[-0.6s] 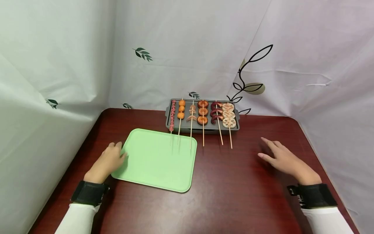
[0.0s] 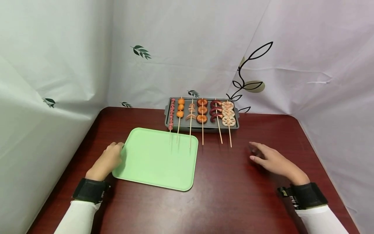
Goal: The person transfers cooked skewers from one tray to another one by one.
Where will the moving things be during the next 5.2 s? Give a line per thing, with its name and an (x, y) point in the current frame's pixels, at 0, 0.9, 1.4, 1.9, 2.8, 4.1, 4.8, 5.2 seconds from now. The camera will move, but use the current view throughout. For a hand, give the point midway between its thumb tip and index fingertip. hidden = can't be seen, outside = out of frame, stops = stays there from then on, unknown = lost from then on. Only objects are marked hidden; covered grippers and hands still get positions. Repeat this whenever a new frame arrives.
light green tray: (158, 159) (171, 160) (180, 160) (188, 161) (195, 161) (201, 161) stops
left hand: (119, 152) (133, 155) (141, 156) (150, 158) (158, 159) (164, 156) (163, 141) (169, 137)
right hand: (252, 151) (243, 153) (236, 153) (233, 155) (234, 157) (239, 159) stops

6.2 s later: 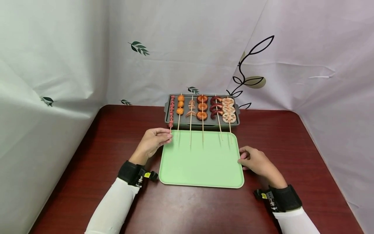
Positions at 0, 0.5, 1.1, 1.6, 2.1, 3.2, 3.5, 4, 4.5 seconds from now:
red meat chunk skewer: (172, 116) (171, 116) (170, 121) (168, 128) (166, 137) (168, 158) stops
left hand: (171, 134) (171, 135) (168, 145) (166, 155) (167, 166) (163, 188) stops

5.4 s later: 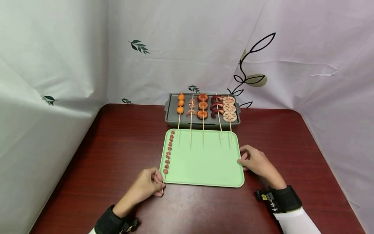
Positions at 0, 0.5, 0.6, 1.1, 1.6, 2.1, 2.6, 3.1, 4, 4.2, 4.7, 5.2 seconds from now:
orange ball skewer: (180, 111) (180, 111) (180, 111) (180, 111) (180, 111) (180, 111) (180, 111) (180, 112) (178, 131) (178, 136) (179, 147) (178, 154)
left hand: (163, 186) (159, 174) (159, 168) (162, 146) (172, 129) (177, 127) (179, 127) (179, 131) (175, 158) (174, 164) (174, 175) (175, 182)

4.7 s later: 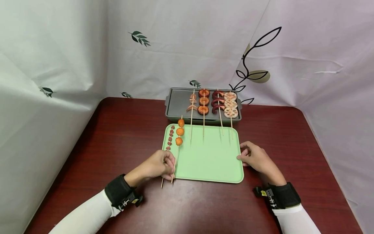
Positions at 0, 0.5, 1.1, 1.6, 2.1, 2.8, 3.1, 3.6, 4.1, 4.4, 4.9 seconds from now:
left hand: (173, 171) (174, 177) (175, 173) (173, 171) (172, 171) (172, 156) (173, 144) (179, 129) (188, 127) (191, 126) (192, 126)

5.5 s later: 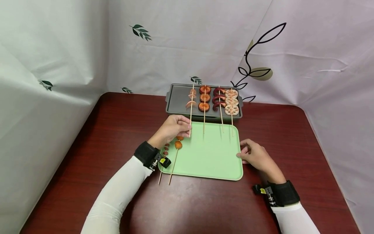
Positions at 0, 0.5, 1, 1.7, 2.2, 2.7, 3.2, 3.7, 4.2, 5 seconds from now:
shrimp skewer: (192, 105) (191, 110) (191, 118) (190, 132) (190, 141) (189, 145) stops
left hand: (192, 125) (192, 135) (189, 145) (186, 161) (185, 169) (184, 170) (184, 169) (184, 167) (182, 147) (162, 131)

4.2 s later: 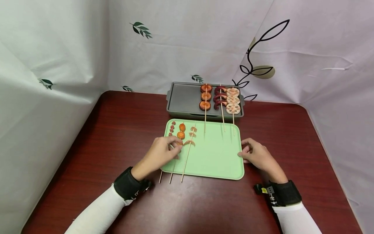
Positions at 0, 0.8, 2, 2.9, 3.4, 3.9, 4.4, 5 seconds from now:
left hand: (183, 147) (163, 130) (165, 139) stops
right hand: (241, 149) (242, 149) (242, 149) (250, 134) (247, 124) (234, 116) (218, 114) (208, 119)

